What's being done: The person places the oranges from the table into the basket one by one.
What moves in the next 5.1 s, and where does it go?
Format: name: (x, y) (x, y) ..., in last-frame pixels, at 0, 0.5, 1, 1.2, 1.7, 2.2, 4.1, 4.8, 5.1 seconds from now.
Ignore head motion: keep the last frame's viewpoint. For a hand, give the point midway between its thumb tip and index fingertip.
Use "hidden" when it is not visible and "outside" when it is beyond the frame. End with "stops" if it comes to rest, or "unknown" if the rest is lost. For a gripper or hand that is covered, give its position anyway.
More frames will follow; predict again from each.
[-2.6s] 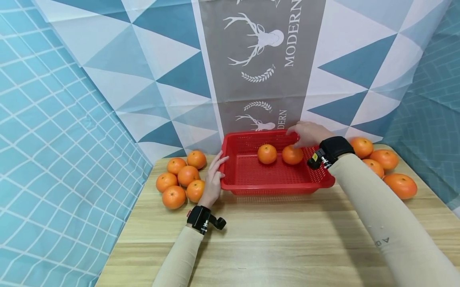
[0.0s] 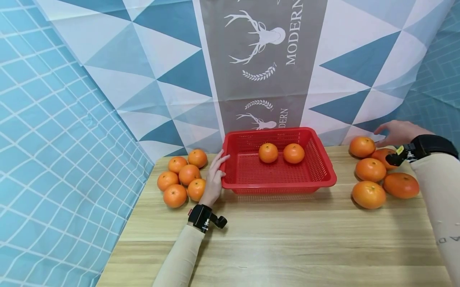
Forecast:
orange: (385, 158) (385, 158) (385, 158) (385, 158) (383, 158) (383, 159) (386, 135) (363, 130) (345, 130)
right hand: (377, 141) (376, 154) unknown

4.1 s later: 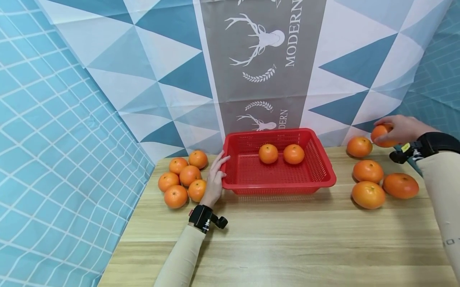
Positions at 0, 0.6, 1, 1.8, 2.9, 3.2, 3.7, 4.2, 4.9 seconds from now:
orange: (385, 136) (362, 131) (345, 130) (310, 133) (280, 139) (268, 141) (250, 143) (243, 146) (240, 153)
right hand: (377, 134) (353, 137) (337, 132) (303, 135) (272, 141) (260, 143) (242, 145) (234, 148) (231, 155)

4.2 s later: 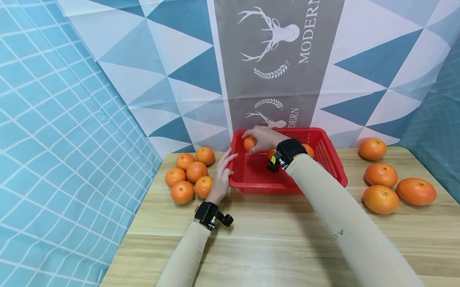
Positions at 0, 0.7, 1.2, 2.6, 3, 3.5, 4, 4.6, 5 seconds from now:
orange: (252, 144) (248, 151) (250, 154) stops
right hand: (242, 146) (239, 153) (241, 156) (238, 151) (236, 142) (239, 140) (256, 137) (283, 135) (302, 133)

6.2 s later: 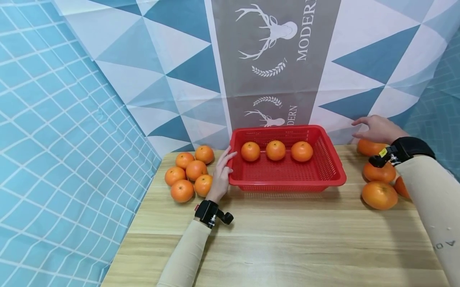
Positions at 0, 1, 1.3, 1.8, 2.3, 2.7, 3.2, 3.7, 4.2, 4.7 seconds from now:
orange: (371, 146) (371, 146) (371, 146) (368, 145) (368, 146) (368, 147) (368, 146) (367, 143) (372, 133) (375, 129)
right hand: (353, 131) (361, 142) (360, 141) (360, 143) (361, 145) (362, 147) (361, 145) (361, 144) (367, 130) (370, 126)

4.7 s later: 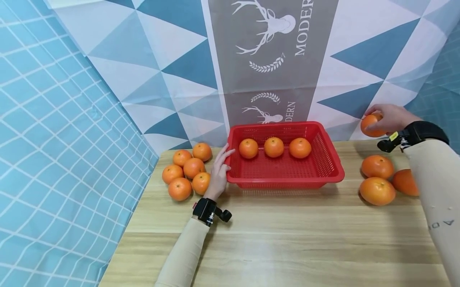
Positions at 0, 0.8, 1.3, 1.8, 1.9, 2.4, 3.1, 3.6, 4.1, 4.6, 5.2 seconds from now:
orange: (374, 125) (360, 124) (345, 123) (330, 122) (326, 122) (309, 125) (293, 135) (290, 145) (289, 151) stops
right hand: (368, 122) (354, 123) (339, 124) (323, 123) (320, 124) (301, 128) (285, 139) (282, 148) (280, 154) stops

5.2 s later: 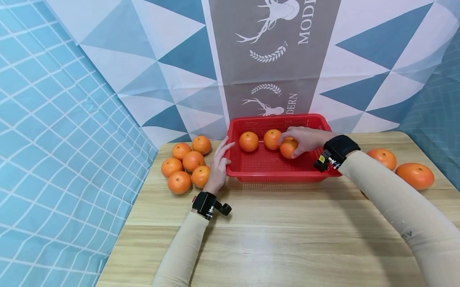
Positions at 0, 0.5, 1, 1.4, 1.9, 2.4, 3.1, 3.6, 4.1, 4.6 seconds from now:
right hand: (283, 152) (283, 154) (282, 154) (282, 154) (283, 153) (287, 145) (309, 138) (337, 133) (363, 139) (368, 146)

